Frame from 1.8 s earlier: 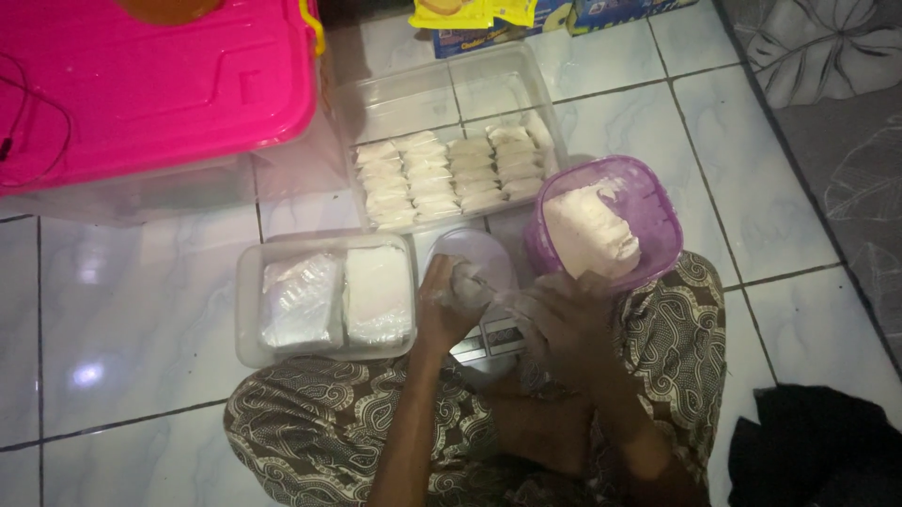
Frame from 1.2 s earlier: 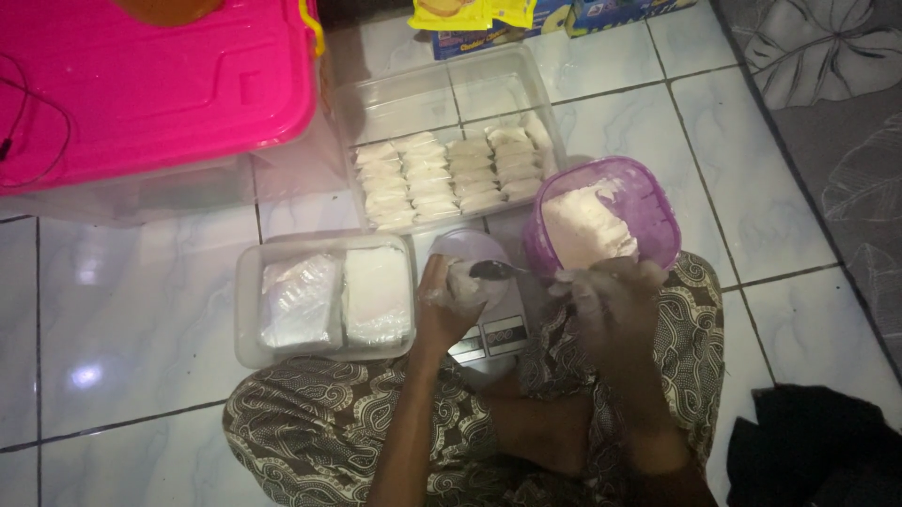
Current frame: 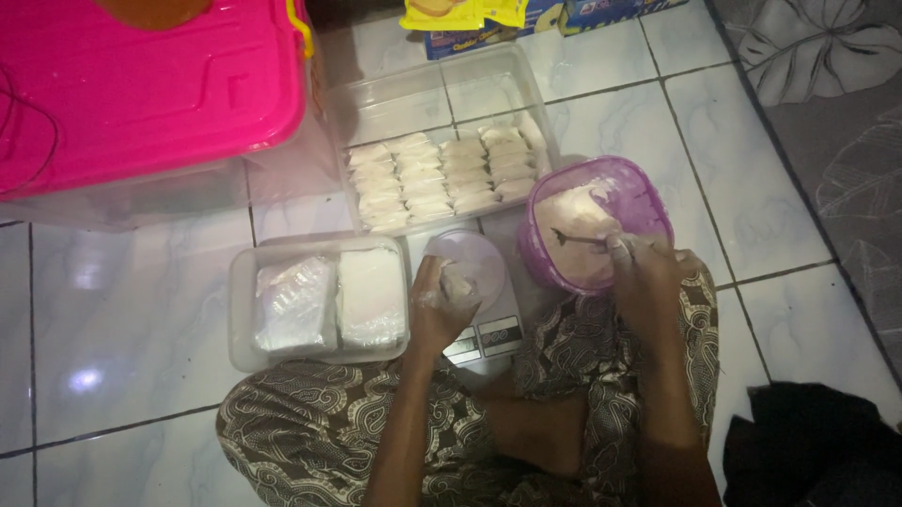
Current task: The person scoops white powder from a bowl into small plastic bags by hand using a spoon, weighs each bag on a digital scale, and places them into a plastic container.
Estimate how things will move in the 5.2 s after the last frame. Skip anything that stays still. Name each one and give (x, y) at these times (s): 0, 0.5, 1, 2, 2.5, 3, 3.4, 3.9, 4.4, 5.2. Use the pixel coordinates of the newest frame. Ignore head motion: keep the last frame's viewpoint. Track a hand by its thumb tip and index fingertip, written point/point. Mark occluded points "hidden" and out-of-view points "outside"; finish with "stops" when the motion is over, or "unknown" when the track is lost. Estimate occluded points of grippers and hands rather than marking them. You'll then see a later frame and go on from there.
metal spoon: (595, 241) (623, 237) (649, 240) (544, 269) (531, 274) (506, 294) (521, 276) (632, 221) (603, 236) (624, 240)
right hand: (607, 238)/(608, 249) (649, 236)/(654, 250) (694, 236)/(670, 236) (591, 260)/(581, 271) (562, 257)/(557, 274) (510, 318)/(515, 311) (550, 298)/(550, 290) (680, 242)/(667, 234) (608, 246)/(611, 245) (660, 241)/(658, 258)

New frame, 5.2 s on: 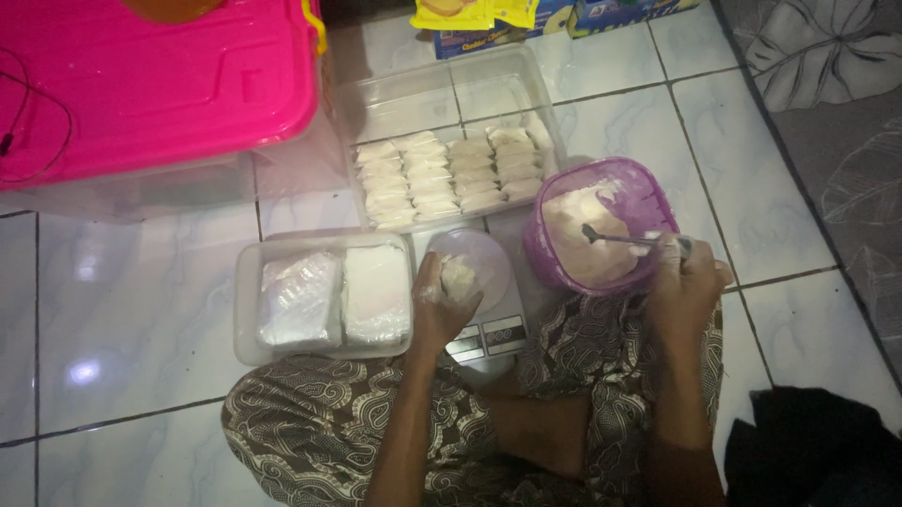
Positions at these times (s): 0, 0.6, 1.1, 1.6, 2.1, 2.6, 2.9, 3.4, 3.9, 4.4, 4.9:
metal spoon: (630, 241) (656, 242) (659, 243) (664, 246) (577, 260) (556, 262) (549, 262) (539, 264) (533, 265) (509, 291) (513, 293)
right hand: (667, 242)/(664, 260) (701, 239)/(686, 243) (709, 239)/(684, 242) (715, 241)/(690, 246) (630, 247)/(609, 267) (600, 252)/(590, 273) (592, 251)/(583, 268) (578, 250)/(578, 272) (570, 252)/(570, 268) (514, 310)/(514, 311) (526, 320)/(514, 306)

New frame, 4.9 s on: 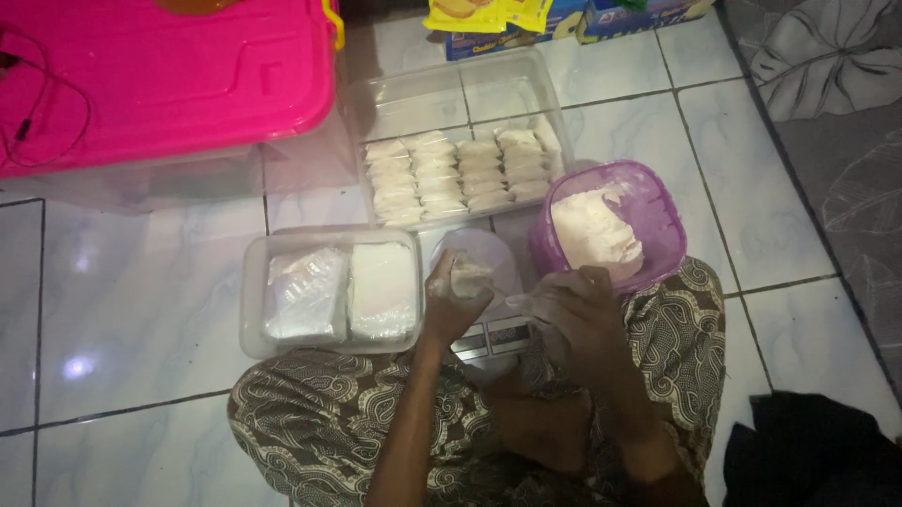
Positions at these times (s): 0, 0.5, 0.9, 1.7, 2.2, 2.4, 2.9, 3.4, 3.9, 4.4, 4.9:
metal spoon: (521, 293) (639, 246) (622, 262) stops
small clear plastic bag of powder: (469, 277) (449, 273) (445, 272) (464, 273) (458, 261) (455, 261) (455, 273) (453, 273) (457, 271) (454, 274) (459, 267)
left hand: (493, 289)/(476, 264) (478, 276)/(444, 236) (488, 278)/(455, 251) (503, 289)/(478, 265) (470, 289)/(448, 241) (450, 273)/(459, 257) (456, 274)/(465, 272) (459, 277)/(460, 278) (455, 278)/(457, 270) (454, 269)/(457, 272) (456, 262)/(456, 262)
right hand: (535, 319)/(522, 306) (702, 264)/(682, 257) (647, 254)/(656, 266) (470, 270)/(461, 258) (483, 264)/(483, 266) (488, 268)/(493, 271) (481, 288)/(496, 292) (484, 273)/(493, 277) (483, 270)/(492, 275) (483, 268)/(488, 272) (485, 260)/(489, 259)

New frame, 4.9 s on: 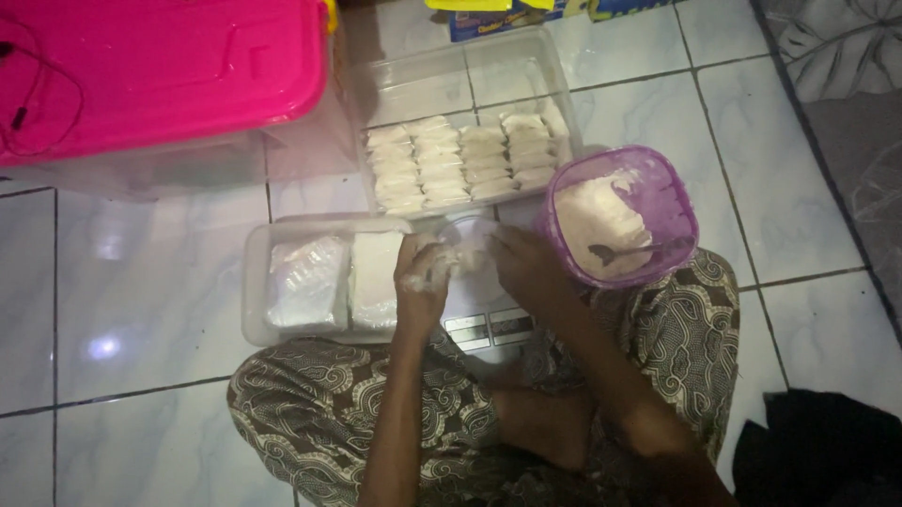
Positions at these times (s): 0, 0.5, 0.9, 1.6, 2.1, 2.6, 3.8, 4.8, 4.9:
small clear plastic bag of powder: (459, 256) (465, 234) stops
left hand: (454, 251)/(455, 251) (458, 210)/(454, 209) (445, 205)/(440, 197) (441, 252)/(439, 237) (445, 276)/(446, 256) (454, 292)/(455, 271) (459, 298)/(457, 280) (463, 308)/(456, 303) (469, 302)/(462, 297)
right hand: (485, 249)/(490, 249) (488, 225)/(496, 226) (502, 243)/(511, 246) (503, 263)/(503, 256) (513, 274)/(513, 266) (509, 292)/(514, 278) (522, 288)/(523, 275) (517, 304)/(516, 284) (518, 306)/(519, 285)

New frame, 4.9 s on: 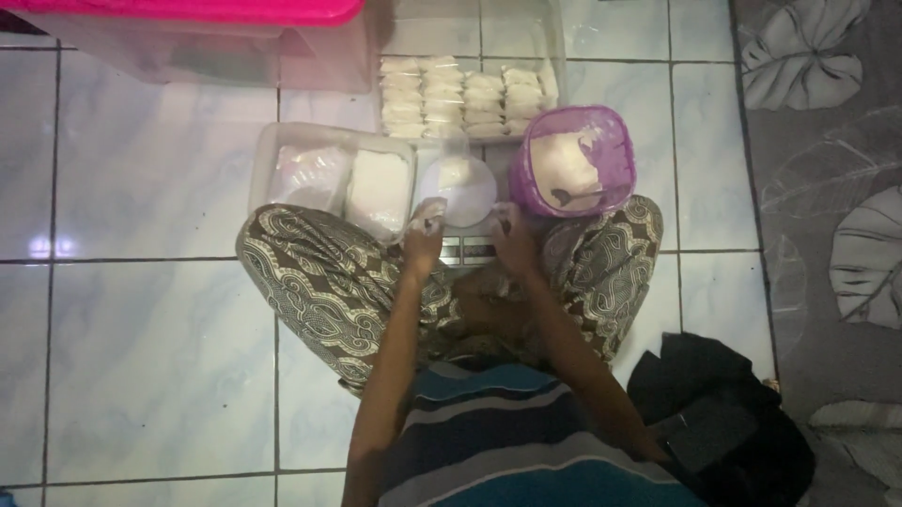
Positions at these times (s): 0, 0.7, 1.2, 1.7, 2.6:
small clear plastic bag of powder: (452, 169) (452, 169) (460, 161) (466, 167) (461, 204)
left hand: (454, 215)/(446, 214) (442, 205)/(440, 200) (454, 132)/(454, 114) (451, 167)/(473, 160) (449, 201)/(457, 199)
right hand: (491, 226)/(494, 211) (485, 226)/(492, 216) (496, 221)/(495, 222) (498, 217)/(499, 227) (481, 205)/(482, 182)

